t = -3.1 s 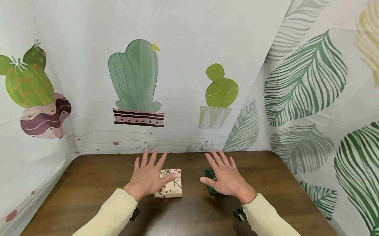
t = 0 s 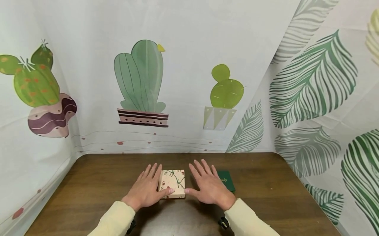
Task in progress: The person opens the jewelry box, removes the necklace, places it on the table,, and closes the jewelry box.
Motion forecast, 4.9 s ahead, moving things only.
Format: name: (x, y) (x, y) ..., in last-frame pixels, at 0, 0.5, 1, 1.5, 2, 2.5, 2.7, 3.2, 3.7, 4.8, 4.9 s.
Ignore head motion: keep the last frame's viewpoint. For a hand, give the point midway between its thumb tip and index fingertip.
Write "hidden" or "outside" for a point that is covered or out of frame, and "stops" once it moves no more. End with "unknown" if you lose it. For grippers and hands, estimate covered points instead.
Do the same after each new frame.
left hand: (167, 178) (164, 180) (163, 184) (161, 185) (162, 187) (164, 188) (165, 188) (165, 187) (166, 187) (167, 182) (167, 181)
right hand: (189, 177) (186, 178) (183, 180) (182, 181) (181, 183) (181, 184) (180, 184) (179, 185) (179, 186) (180, 182) (180, 181)

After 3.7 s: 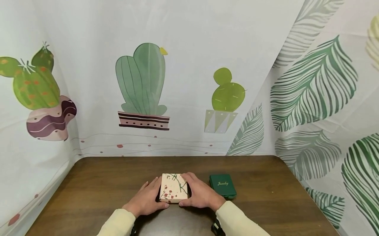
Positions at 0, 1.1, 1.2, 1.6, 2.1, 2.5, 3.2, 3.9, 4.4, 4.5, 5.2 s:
cream floral jewelry box lid: (174, 187) (175, 183) (175, 182) (176, 180) (176, 177) (176, 176) stops
left hand: (167, 191) (168, 185) (168, 184) (168, 182) (168, 179) (167, 178) (168, 177) stops
right hand: (180, 190) (181, 186) (182, 185) (183, 183) (183, 180) (183, 178) (183, 177) stops

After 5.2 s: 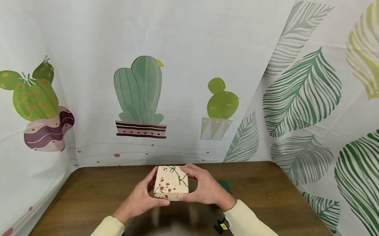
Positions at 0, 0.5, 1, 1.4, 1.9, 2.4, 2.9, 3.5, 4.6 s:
cream floral jewelry box lid: (172, 181) (171, 180) (171, 179) (172, 178) (173, 177) (175, 177) (176, 176) (178, 177) (182, 177)
black-lined jewelry box base with necklace: hidden hidden (170, 198) (171, 198) (170, 197) (169, 196) (163, 189) (161, 185) (163, 182)
right hand: (181, 182) (180, 182) (180, 180) (181, 180) (181, 178) (183, 178) (184, 178) (187, 180) (190, 177)

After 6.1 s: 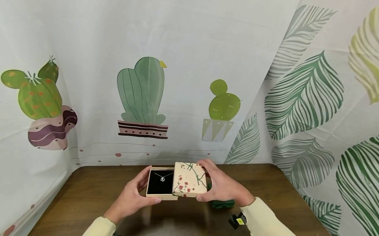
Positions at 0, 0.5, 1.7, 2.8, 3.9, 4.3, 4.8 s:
black-lined jewelry box base with necklace: (162, 183) (162, 183) (160, 183) (162, 192) (162, 201) stops
left hand: (157, 182) (156, 182) (155, 183) (157, 191) (157, 200) stops

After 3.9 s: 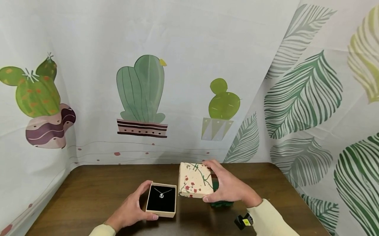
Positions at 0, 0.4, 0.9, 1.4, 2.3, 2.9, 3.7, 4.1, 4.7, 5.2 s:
cream floral jewelry box lid: (196, 180) (196, 179) (196, 180) (196, 181) (196, 183) (197, 182) (196, 186) (195, 188) (196, 191) (196, 193)
right hand: (203, 180) (203, 181) (203, 181) (203, 181) (203, 184) (204, 182) (203, 187) (201, 191) (202, 192) (202, 194)

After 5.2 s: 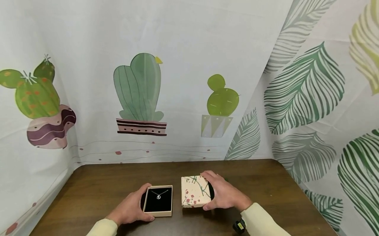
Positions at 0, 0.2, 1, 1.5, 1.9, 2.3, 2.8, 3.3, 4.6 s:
cream floral jewelry box lid: (196, 191) (194, 193) (195, 195) stops
right hand: (202, 192) (202, 193) (202, 195) (201, 197) (201, 200) (201, 200) (201, 200) (202, 200) (193, 196)

